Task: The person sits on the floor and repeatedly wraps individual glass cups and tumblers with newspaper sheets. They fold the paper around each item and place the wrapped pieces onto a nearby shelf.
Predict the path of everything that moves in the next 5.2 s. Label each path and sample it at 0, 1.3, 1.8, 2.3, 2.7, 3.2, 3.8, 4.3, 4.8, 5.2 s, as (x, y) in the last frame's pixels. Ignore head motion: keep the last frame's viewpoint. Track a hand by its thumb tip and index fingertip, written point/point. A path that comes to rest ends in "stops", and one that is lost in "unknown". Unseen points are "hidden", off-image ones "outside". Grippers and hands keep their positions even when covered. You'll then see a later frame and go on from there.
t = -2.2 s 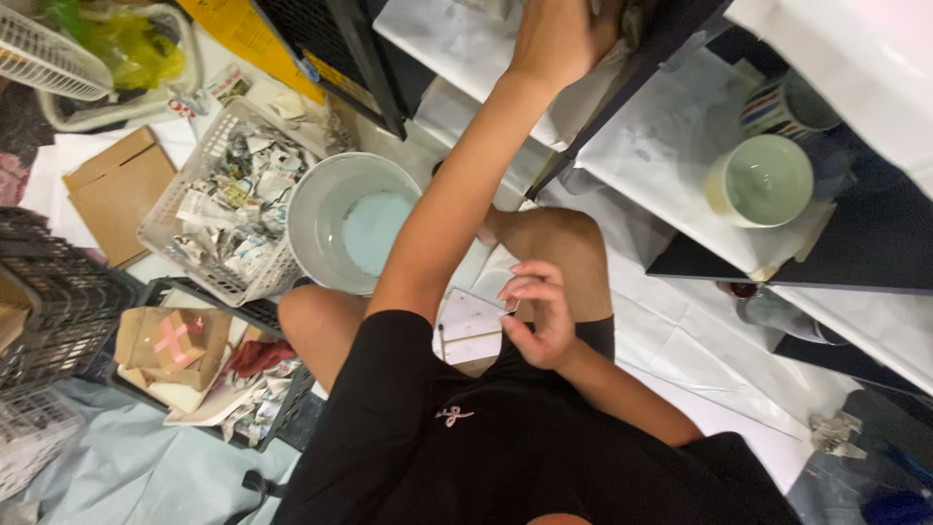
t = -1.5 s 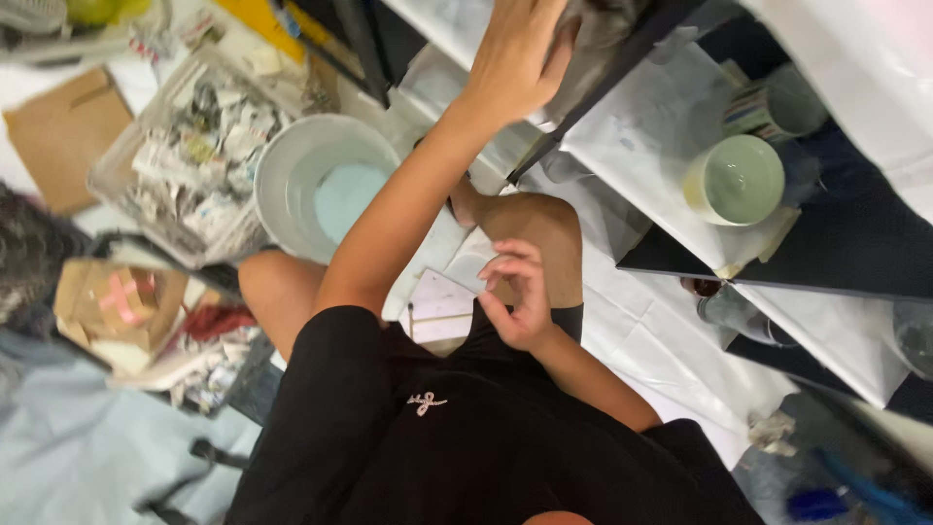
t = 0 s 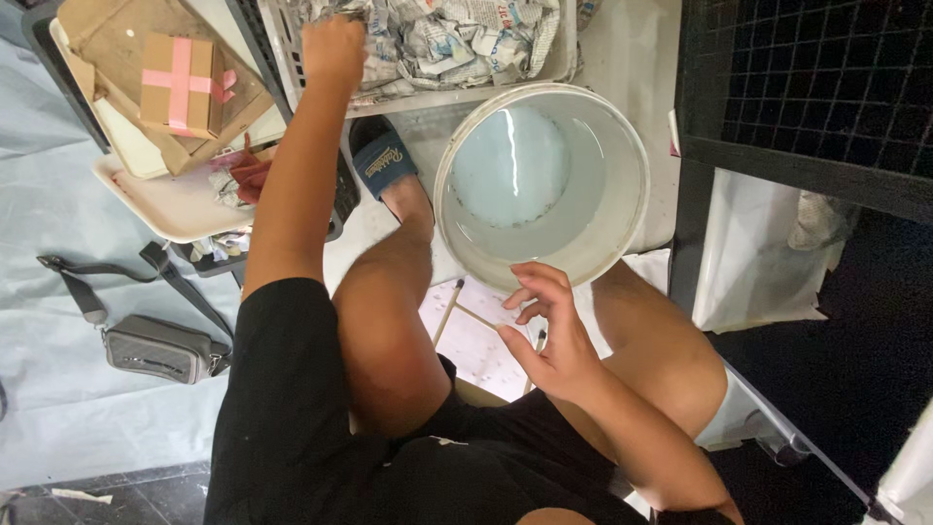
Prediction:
large newspaper sheet with blue headline: hidden (629, 463) (637, 411) (648, 409) (702, 441) (706, 524) (710, 516) (677, 442) (645, 447) (656, 473)
left hand: (358, 53)/(352, 33) (614, 492)/(646, 473) (650, 479)/(666, 461) (615, 407)/(619, 389) (610, 402)/(592, 392) outside (658, 433)/(663, 397) (631, 371)/(638, 354) (752, 388)/(757, 364) outside/(741, 494)
right hand: (501, 328)/(520, 278) (638, 442)/(643, 421) (618, 402)/(645, 390) (674, 431)/(660, 393) (730, 500)/(734, 462) (704, 520)/(713, 494) outside (740, 487)/(739, 464) outside (730, 444)/(731, 420)

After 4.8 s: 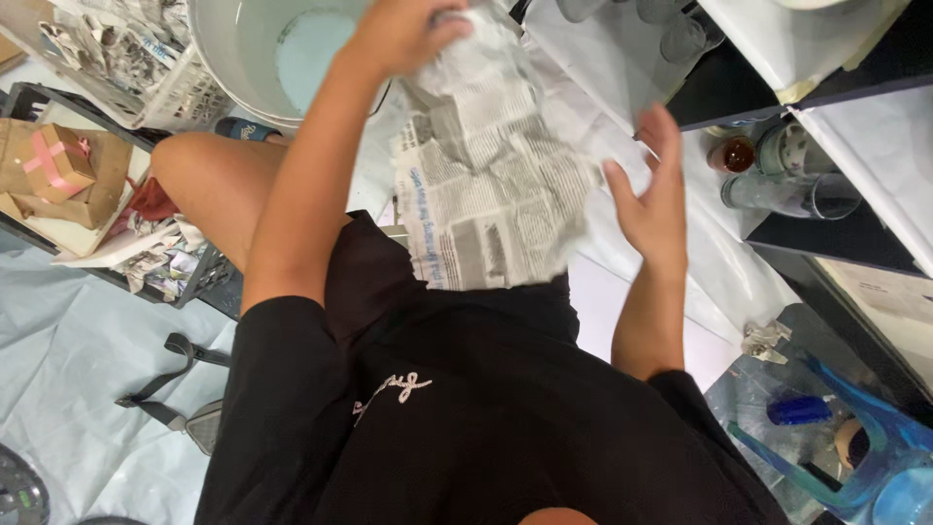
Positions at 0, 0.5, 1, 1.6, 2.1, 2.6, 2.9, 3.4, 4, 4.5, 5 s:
large newspaper sheet with blue headline: (488, 168) (513, 177) (497, 156) (502, 159) (486, 164) (456, 175) (440, 162) (440, 162) (454, 191) (456, 168) (460, 159)
tall clear ribbed glass: (580, 6) (580, 6) (580, 6) (620, 3) (612, 66) (416, 33) (398, 28) (405, 43) (416, 63) (411, 76) (404, 82)
left hand: (465, 26)/(453, 9) (545, 177)/(548, 107) (538, 209)/(544, 159) (531, 206)/(544, 170) (486, 156)/(475, 121) (470, 214)/(466, 160) (407, 132)/(392, 113) (434, 114)/(415, 77) (429, 132)/(427, 72) (425, 140)/(421, 62) (439, 144)/(436, 55)
right hand: (599, 164)/(649, 106) (567, 105)/(567, 95) unknown

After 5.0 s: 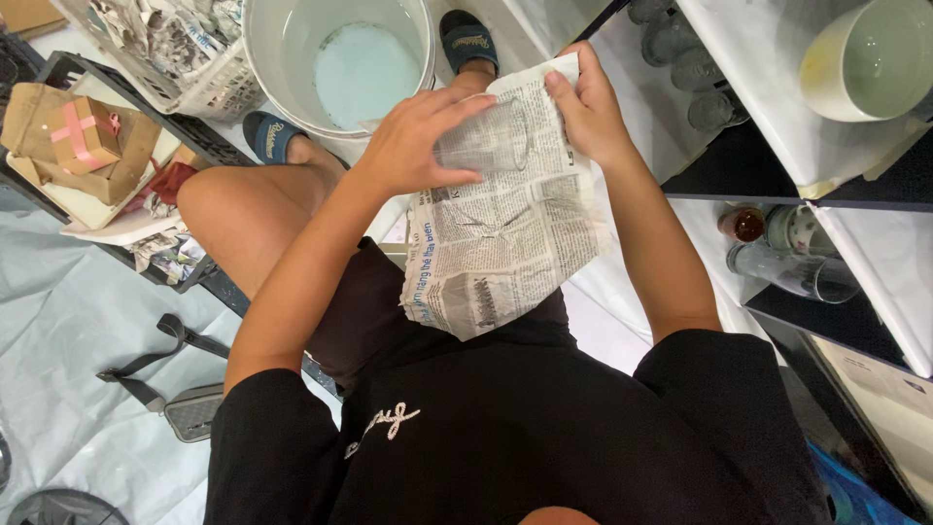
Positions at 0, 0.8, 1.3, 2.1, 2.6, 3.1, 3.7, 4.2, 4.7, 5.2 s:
large newspaper sheet with blue headline: (503, 204) (473, 189) (451, 194) (458, 211) (468, 210) (489, 181) (487, 183) (510, 207) (495, 208) (499, 218)
tall clear ribbed glass: (474, 137) (447, 121) (454, 130) hidden hidden hidden hidden hidden hidden hidden
left hand: (475, 180)/(487, 98) (463, 145)/(481, 73) (473, 148)/(486, 96) (469, 157)/(470, 114) (470, 192)/(471, 120) (478, 166)/(478, 90) (477, 167)/(483, 91) (495, 194)/(506, 112) (486, 193)/(488, 116) (483, 202)/(501, 141)
right hand: (548, 74)/(554, 68) (544, 101)/(570, 14) (500, 160)/(495, 82) (505, 170)/(494, 142) (560, 169)/(589, 136) (578, 235)/(550, 165) (522, 240)/(521, 198) (589, 258)/(580, 219) (577, 228)/(565, 192) (578, 238)/(569, 205)

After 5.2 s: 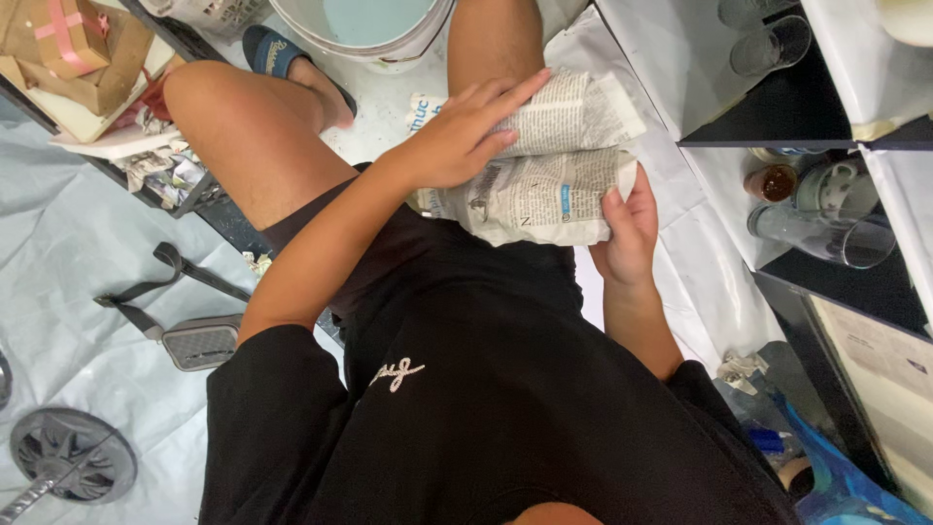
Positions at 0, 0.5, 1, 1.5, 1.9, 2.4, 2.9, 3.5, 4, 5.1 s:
large newspaper sheet with blue headline: (536, 153) (558, 174) (532, 129) (504, 78) (501, 97) (541, 103) (597, 13) outside outside hidden
left hand: (512, 140)/(542, 69) (522, 185)/(527, 111) (526, 144)/(499, 71) (482, 123)/(471, 79) (411, 131)/(472, 116) (477, 126)/(502, 105) (514, 90)/(512, 64) (496, 24)/outside (566, 71)/(525, 5) outside
right hand: (612, 189)/(606, 151) (595, 197)/(593, 166) (506, 196)/(536, 167) (476, 202)/(488, 193) (474, 220)/(484, 187) (502, 206)/(564, 119) (516, 144)/(568, 68) (518, 86)/(582, 28) (514, 70)/(573, 21) (574, 16)/outside

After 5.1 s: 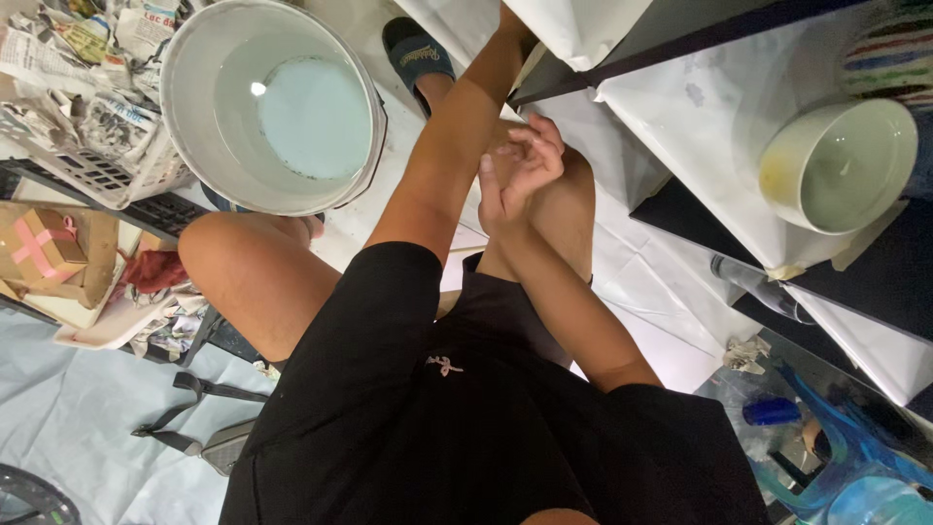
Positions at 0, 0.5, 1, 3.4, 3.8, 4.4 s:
left hand: (572, 21)/(557, 9) (568, 37)/(558, 28) (538, 11)/outside unknown
right hand: (490, 154)/(532, 132) (472, 158)/(524, 136) (469, 187)/(507, 159) (236, 299)/(212, 287) (232, 325)/(205, 313) (246, 304)/(224, 292)

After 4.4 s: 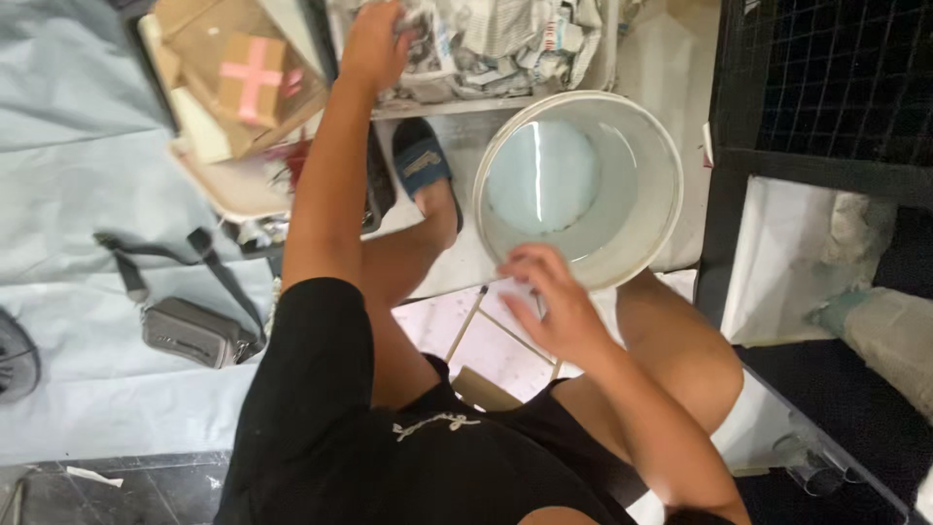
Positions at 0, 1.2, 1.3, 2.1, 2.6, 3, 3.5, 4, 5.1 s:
small crumpled newspaper sheet: hidden hidden hidden (513, 135) (593, 415) (631, 407) (648, 317) (633, 309) (667, 318)
left hand: (405, 41)/(396, 20) (426, 68)/(413, 55) (425, 82)/(409, 59) (482, 133)/(473, 144) (592, 446)/(607, 416) (610, 422)/(619, 403) (617, 308)/(603, 302) (612, 311)/(611, 305) (619, 356)/(653, 338)
right hand: (505, 303)/(503, 277) (499, 326)/(494, 285) (504, 313)/(500, 272) (550, 321)/(586, 275) (627, 420)/(622, 405) (670, 422)/(659, 411) (684, 385)/(712, 356) (604, 326)/(634, 311) (662, 378)/(650, 358)

